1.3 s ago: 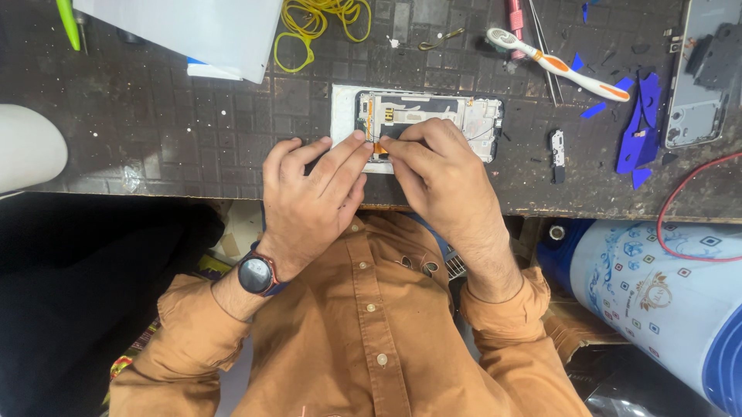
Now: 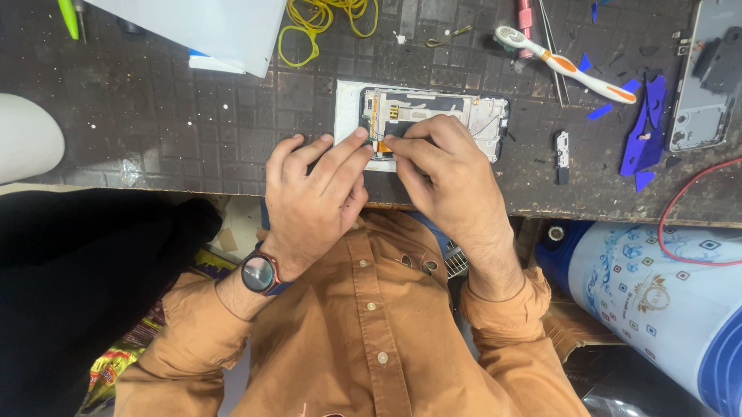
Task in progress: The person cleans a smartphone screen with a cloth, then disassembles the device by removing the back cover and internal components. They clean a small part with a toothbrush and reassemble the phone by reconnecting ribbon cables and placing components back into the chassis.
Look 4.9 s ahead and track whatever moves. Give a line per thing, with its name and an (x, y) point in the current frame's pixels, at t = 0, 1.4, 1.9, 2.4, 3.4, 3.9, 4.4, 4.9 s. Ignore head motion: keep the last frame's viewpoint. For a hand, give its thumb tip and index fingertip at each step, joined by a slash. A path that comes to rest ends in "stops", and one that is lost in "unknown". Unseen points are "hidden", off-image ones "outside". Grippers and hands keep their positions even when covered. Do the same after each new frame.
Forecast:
orange ribbon cable: (385, 147) (386, 146) (387, 144) (389, 145) (408, 156) (410, 155) (418, 153) (418, 146)
left hand: (355, 174)/(366, 148) (358, 176)/(373, 140) (358, 179)/(372, 139) (357, 180)/(373, 141) (358, 159)/(375, 122) (377, 139)/(380, 125) (371, 132)/(370, 123) (372, 146)/(371, 123)
right hand: (399, 157)/(392, 143) (400, 155)/(393, 137) (401, 154)/(394, 138) (402, 161)/(400, 141) (426, 198)/(437, 195) (426, 194)/(435, 191) (450, 165)/(444, 153) (449, 146)/(450, 136)

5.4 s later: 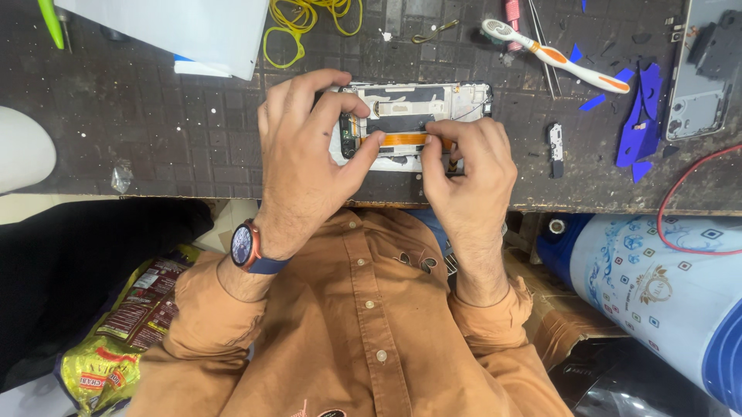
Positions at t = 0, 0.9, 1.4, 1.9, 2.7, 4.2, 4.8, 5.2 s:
orange ribbon cable: (409, 139) (408, 140) (408, 140) (414, 139) (421, 137) (410, 139) (397, 139) (386, 135)
left hand: (374, 137)/(359, 115) (378, 136)/(360, 113) (378, 137)/(359, 113) (380, 134)/(361, 115) (380, 133)/(358, 120) (366, 175)/(353, 80) (357, 164)/(341, 101) (355, 160)/(351, 105)
right hand: (434, 139)/(436, 129) (434, 138)/(439, 130) (435, 138)/(438, 129) (400, 181)/(406, 153) (409, 181)/(410, 144) (418, 174)/(437, 149) (410, 172)/(426, 151) (391, 162)/(402, 142)

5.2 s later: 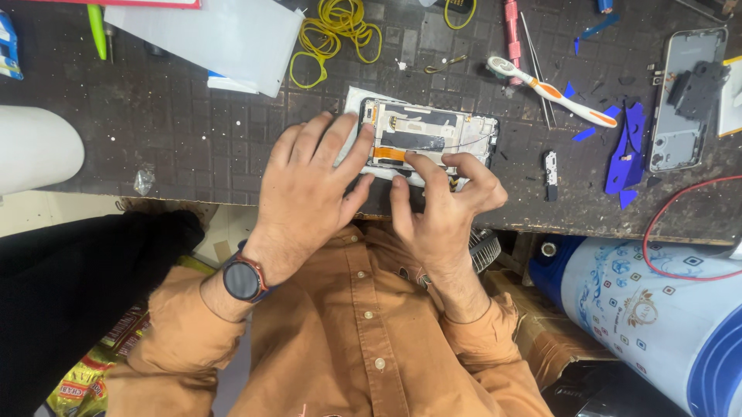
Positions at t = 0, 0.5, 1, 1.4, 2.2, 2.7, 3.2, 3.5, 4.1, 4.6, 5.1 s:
open smartphone chassis: (427, 139) (426, 137) (424, 144) (435, 144) (452, 140) stops
orange ribbon cable: (397, 154) (446, 162) (446, 162) (446, 162) (446, 162) (446, 162) (446, 162) (446, 162) (424, 162) (407, 163) hidden
small black and silver speaker module: (551, 175) (551, 175) (546, 174) (566, 188) (443, 231) (445, 218) (574, 157) (565, 152) stops
white foam pad: (408, 141) (411, 142) (408, 148) (416, 147) (434, 146) stops
left hand: (367, 176)/(367, 126) (367, 176)/(362, 125) (367, 187)/(350, 92) (380, 190)/(364, 110) (421, 190)/(425, 149) (404, 193)/(408, 116) (390, 189)/(391, 129) (390, 190)/(389, 128) (391, 187)/(387, 144) stops
right hand: (400, 180)/(412, 161) (452, 191)/(488, 177) (534, 193)/(560, 190) (565, 202)/(578, 203) (459, 236)/(469, 231) (461, 228)/(472, 224) (583, 173)/(593, 178) (556, 195)/(571, 197) (414, 164)/(420, 149) (413, 162)/(414, 151) (413, 169)/(407, 157)

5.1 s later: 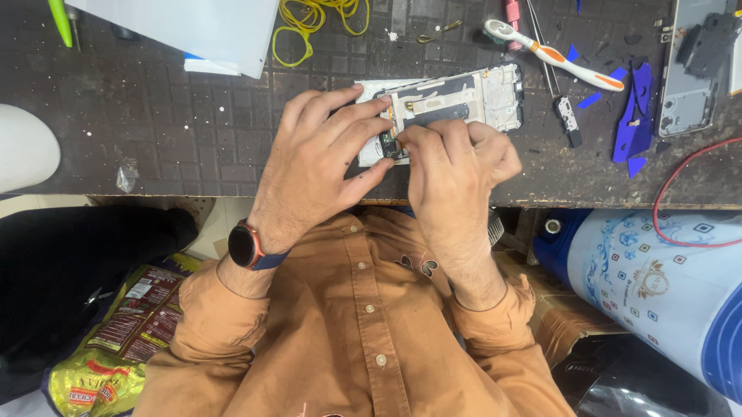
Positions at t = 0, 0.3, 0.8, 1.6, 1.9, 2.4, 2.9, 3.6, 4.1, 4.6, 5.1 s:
left hand: (388, 163)/(384, 123) (388, 162)/(384, 124) (388, 161)/(386, 134) (390, 163)/(385, 138) (389, 162)/(384, 137) (388, 165)/(383, 132) (387, 164)/(384, 135) (385, 161)/(384, 133) (384, 170)/(385, 133) (383, 166)/(387, 141) (387, 167)/(386, 140)
right hand: (411, 148)/(404, 136) (407, 148)/(402, 137) (407, 151)/(402, 143) (414, 150)/(406, 143) (419, 148)/(413, 141) (413, 154)/(405, 150) (411, 154)/(404, 149) (422, 143)/(415, 138) (424, 145)/(417, 139) (423, 143)/(418, 139) (432, 145)/(432, 140)

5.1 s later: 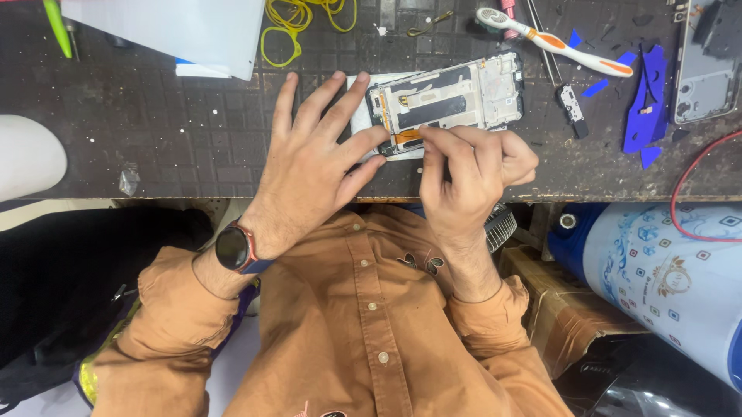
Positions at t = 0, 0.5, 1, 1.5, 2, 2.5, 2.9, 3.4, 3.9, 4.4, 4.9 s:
orange ribbon cable: (409, 136) (420, 135) (440, 138) stops
small black and silver speaker module: (573, 110) (573, 110) (573, 110) (551, 116) (596, 151) (452, 203) (456, 198) (437, 190) (420, 174) (413, 152) (406, 128)
left hand: (382, 163)/(380, 136) (384, 161)/(385, 125) (393, 168)/(381, 75) (389, 169)/(382, 72) (394, 169)/(392, 92) (418, 154)/(411, 142) (414, 146)/(407, 142) (401, 142)/(395, 138) (391, 145)/(382, 140) (383, 147)/(372, 141) (379, 151)/(367, 145)
right hand: (427, 139)/(426, 134) (429, 148)/(430, 142) (565, 139)/(597, 121) (550, 127)/(563, 110) (584, 161)/(635, 138) (463, 205)/(498, 203) (448, 198)/(467, 187) (440, 201)/(457, 185) (427, 178)/(433, 162) (415, 172)/(427, 142) (417, 149)/(429, 147)

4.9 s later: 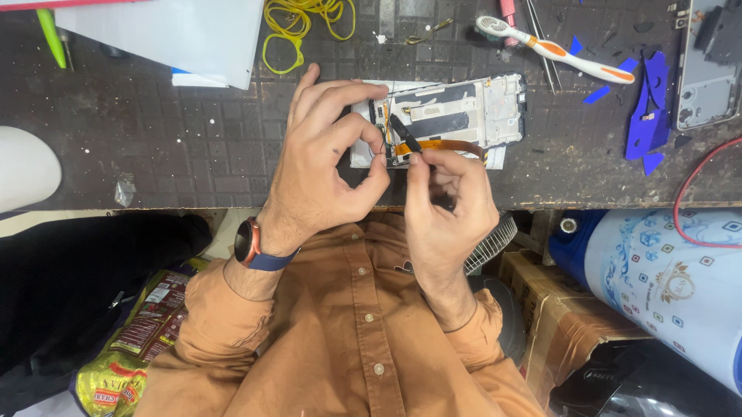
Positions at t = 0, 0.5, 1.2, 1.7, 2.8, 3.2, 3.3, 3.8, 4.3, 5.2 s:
open smartphone chassis: (449, 118) (448, 120) (450, 119) (451, 119) (443, 116) (443, 114) (442, 115) (439, 117) (439, 115) (443, 102)
small black and silver speaker module: (406, 136) (392, 128) (402, 192) (380, 192) (380, 119) stops
left hand: (378, 158)/(366, 153) (378, 159)/(366, 153) (379, 156)/(371, 151) (374, 149)/(369, 140) (356, 135)/(366, 91) (359, 131)/(363, 87) (358, 131)/(363, 88) (357, 133)/(363, 90) (358, 129)/(369, 91) (358, 138)/(372, 102)
right hand: (416, 156)/(428, 154) (407, 160)/(414, 144) (407, 223)/(426, 214) (369, 213)/(388, 211) (372, 157)/(387, 134) (372, 155)/(382, 144) (372, 154)/(382, 144) (374, 153)/(382, 143) (372, 152)/(377, 141) (386, 157)/(388, 138)

